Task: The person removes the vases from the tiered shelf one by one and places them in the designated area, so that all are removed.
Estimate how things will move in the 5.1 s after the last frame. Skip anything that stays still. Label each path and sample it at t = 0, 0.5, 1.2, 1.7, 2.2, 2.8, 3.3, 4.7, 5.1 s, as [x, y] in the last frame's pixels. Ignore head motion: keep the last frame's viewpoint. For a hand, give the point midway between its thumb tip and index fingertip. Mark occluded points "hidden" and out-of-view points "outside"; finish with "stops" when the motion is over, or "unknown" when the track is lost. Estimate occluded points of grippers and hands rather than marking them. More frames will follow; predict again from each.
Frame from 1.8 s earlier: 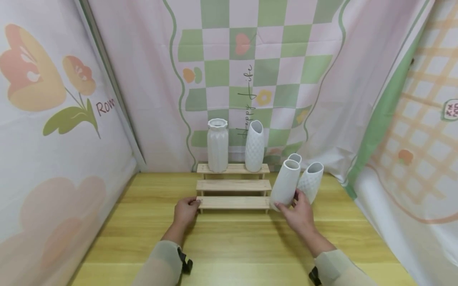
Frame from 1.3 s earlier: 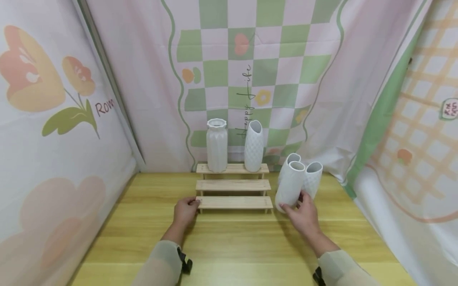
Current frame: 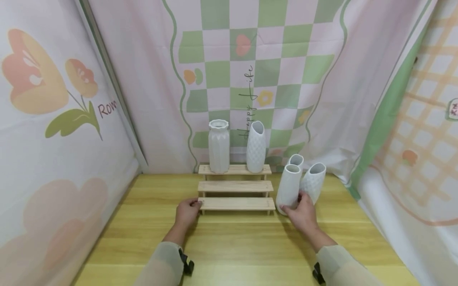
right hand: [300, 199] [300, 200] [299, 201] [303, 203] [297, 206] [286, 204] [274, 198] [272, 171] [270, 165]

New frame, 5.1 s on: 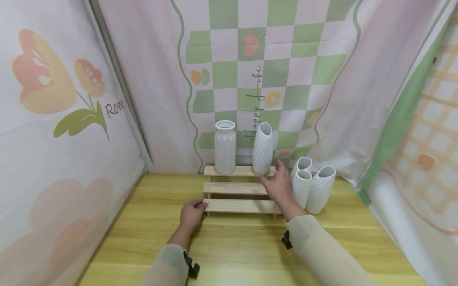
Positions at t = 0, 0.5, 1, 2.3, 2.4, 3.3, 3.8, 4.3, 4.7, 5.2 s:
white diamond-textured vase with slanted mouth: [263, 149] [263, 148] [263, 147] [262, 157] [262, 159] [263, 169] [267, 176] [271, 183] [276, 190] [284, 196]
right hand: [277, 167] [275, 159] [271, 154] [272, 162] [272, 163] [273, 175] [276, 182] [280, 189] [285, 196] [293, 201]

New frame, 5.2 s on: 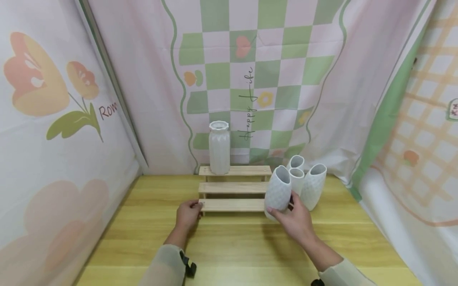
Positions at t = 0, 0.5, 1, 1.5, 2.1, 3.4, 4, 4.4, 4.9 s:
white diamond-textured vase with slanted mouth: [278, 193] [289, 198] [300, 204] [310, 205] [314, 204] [312, 202] stops
right hand: [287, 199] [297, 203] [309, 209] [318, 211] [323, 209] [320, 206] [322, 207] [323, 206] [329, 207]

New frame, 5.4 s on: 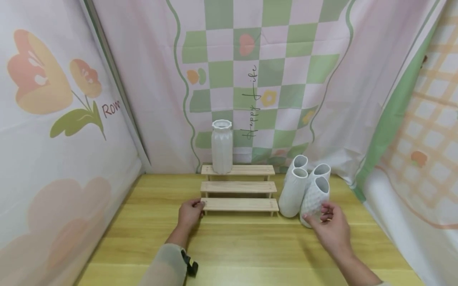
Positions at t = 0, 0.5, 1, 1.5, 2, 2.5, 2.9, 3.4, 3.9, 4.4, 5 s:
right hand: [322, 209] [308, 206] [295, 201] [279, 191] [265, 184] [255, 177] [246, 169] [240, 158] [235, 155] stops

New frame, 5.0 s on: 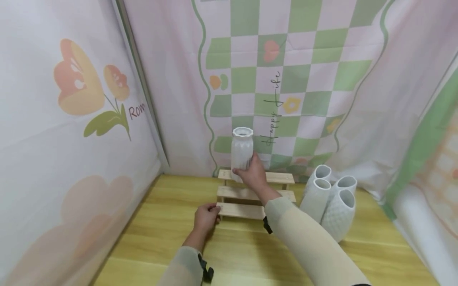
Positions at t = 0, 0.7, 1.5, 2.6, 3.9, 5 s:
white ribbed vase with scalloped rim: [242, 155] [247, 164] [254, 179] [268, 191] [299, 209] [320, 225]
right hand: [251, 161] [255, 171] [263, 185] [276, 198] [306, 217] [328, 234]

